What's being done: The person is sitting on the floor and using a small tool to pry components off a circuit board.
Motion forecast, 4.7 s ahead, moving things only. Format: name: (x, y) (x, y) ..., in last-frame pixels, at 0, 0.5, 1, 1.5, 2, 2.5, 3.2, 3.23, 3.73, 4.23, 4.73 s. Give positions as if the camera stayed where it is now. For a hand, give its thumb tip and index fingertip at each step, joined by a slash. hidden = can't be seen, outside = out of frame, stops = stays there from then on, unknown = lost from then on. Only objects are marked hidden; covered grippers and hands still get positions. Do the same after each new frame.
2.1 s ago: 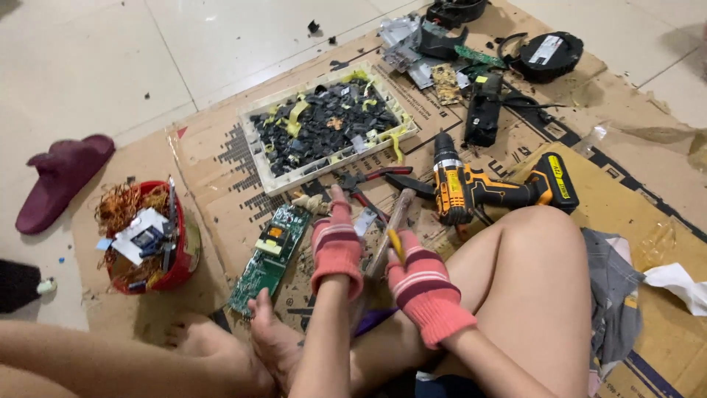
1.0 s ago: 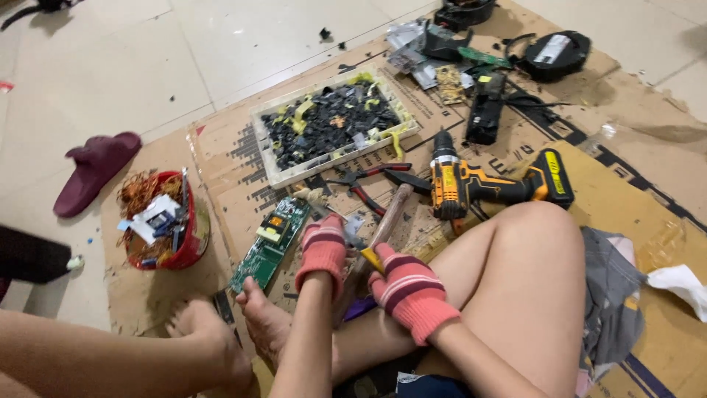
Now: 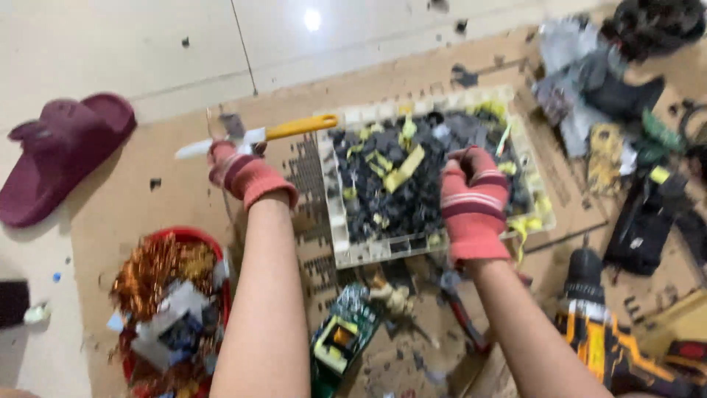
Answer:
yellow-handled knife: (265, 134) (299, 171) (317, 164) (315, 162) (327, 140) (422, 168) (590, 271) (606, 282) (630, 262) outside outside
small gray metal heat sink: (234, 129) (280, 176) (300, 172) (297, 170) (305, 139) (390, 158) (544, 244) (558, 252) (581, 232) (661, 175) (661, 204)
small black plastic piece: (439, 4) (439, 4) (441, 62) (435, 85) (469, 151) (603, 199) outside outside outside hidden hidden
left hand: (216, 147)/(227, 141) (269, 181)/(272, 194) (286, 171)/(295, 175) (299, 171)/(298, 174) (280, 142)/(291, 147) (405, 177)/(383, 164) (502, 246)/(513, 249) (510, 247)/(520, 254) (539, 230)/(546, 233) (614, 180)/(609, 182) (617, 220)/(607, 214)
right hand: (457, 165)/(450, 160) (416, 113)/(422, 96) (445, 72)/(447, 50) (424, 83)/(430, 78) (467, 150)/(468, 141) (595, 193)/(618, 177) outside outside outside unknown

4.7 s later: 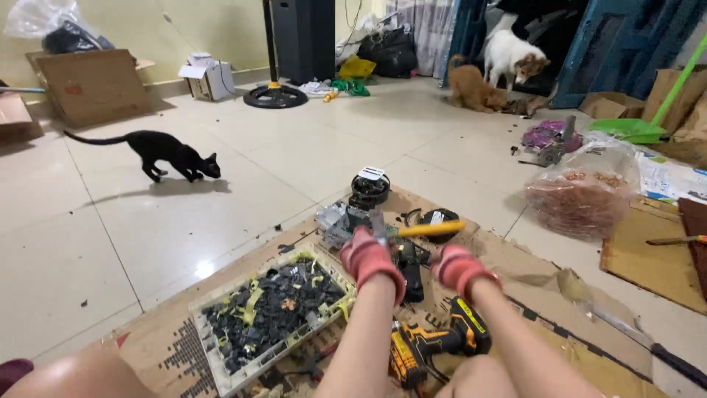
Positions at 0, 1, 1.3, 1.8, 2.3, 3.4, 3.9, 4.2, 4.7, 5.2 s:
yellow-handled knife: (404, 232) (355, 342) (352, 366) (345, 387) (335, 395) outside outside outside outside outside
small gray metal heat sink: (378, 226) (352, 321) (342, 352) (334, 370) (324, 393) outside outside outside outside outside
left hand: (364, 240)/(366, 242) (317, 306)/(338, 329) (304, 328)/(327, 347) (309, 333)/(322, 370) (313, 351)/outside (330, 370)/outside (308, 386)/outside (313, 390)/outside (326, 393)/outside outside
right hand: (435, 280)/(437, 275) (360, 359)/(361, 329) (359, 364)/(361, 347) (352, 390)/(349, 358) outside/(342, 382) outside outside outside outside outside

